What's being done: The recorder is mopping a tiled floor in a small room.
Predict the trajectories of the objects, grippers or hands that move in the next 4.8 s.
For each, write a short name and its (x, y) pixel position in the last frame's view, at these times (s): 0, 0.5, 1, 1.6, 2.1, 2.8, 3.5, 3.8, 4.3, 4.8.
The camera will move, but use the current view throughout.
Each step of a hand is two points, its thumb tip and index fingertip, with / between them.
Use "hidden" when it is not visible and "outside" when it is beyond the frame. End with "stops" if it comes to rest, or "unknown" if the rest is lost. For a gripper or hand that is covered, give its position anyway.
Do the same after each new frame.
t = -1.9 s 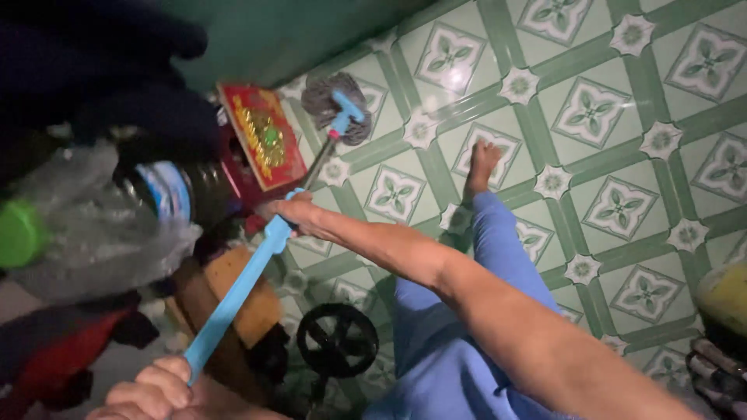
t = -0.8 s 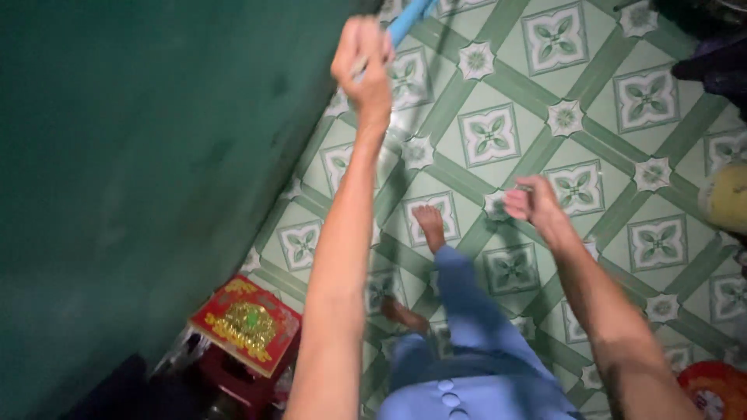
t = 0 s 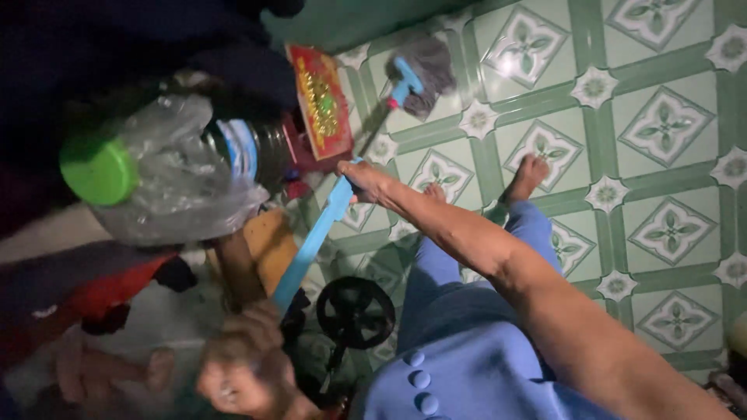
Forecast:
mop with blue handle and gray head: (341, 196) (357, 251) (593, 292) (460, 300) (297, 211) (459, 258) (521, 419) (541, 361) (535, 146) (609, 211)
left hand: (231, 338)/(258, 348) (232, 405)/outside (548, 323)/(545, 328) (374, 386)/(369, 408) (162, 358)/(178, 376) (364, 343)/(353, 338) outside (628, 408)/(603, 397) (575, 313)/(543, 289) (709, 306)/(638, 298)
right hand: (337, 165)/(341, 174) (347, 213)/(350, 222) (581, 253)/(572, 259) (444, 253)/(443, 258) (301, 172)/(303, 178) (448, 208)/(449, 218) (502, 375)/(499, 378) (497, 314)/(500, 313) (488, 96)/(488, 105) (548, 150)/(546, 160)

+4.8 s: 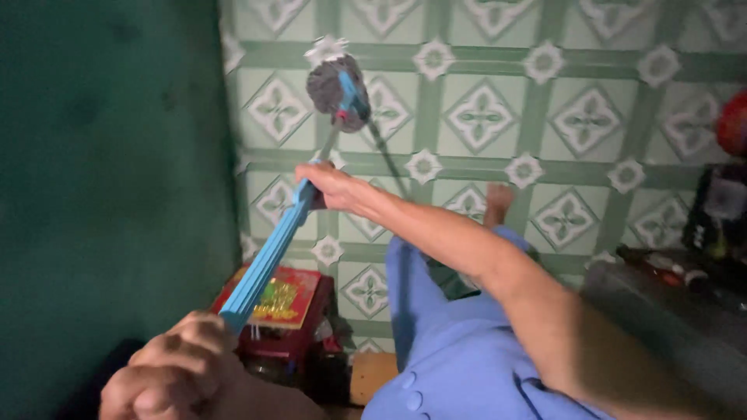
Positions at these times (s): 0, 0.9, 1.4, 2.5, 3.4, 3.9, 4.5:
mop with blue handle and gray head: (305, 196) outside (641, 176) (701, 23) outside (618, 61) (588, 278)
left hand: (159, 379)/(183, 384) outside (669, 192)/(663, 217) outside outside outside outside
right hand: (296, 175)/(305, 177) (669, 211)/(696, 193) (583, 162)/(580, 169) (646, 35)/(645, 44) outside (525, 73)/(533, 80) (479, 254)/(488, 255)

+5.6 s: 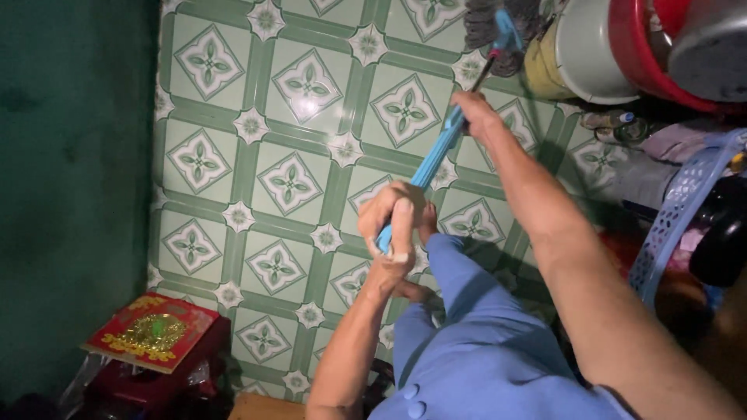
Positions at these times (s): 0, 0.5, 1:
mop with blue handle and gray head: (455, 121) (309, 275) outside
left hand: (404, 202)/(408, 216) outside outside
right hand: (450, 98)/(454, 103) (321, 226)/(329, 230) (262, 394)/(269, 394)

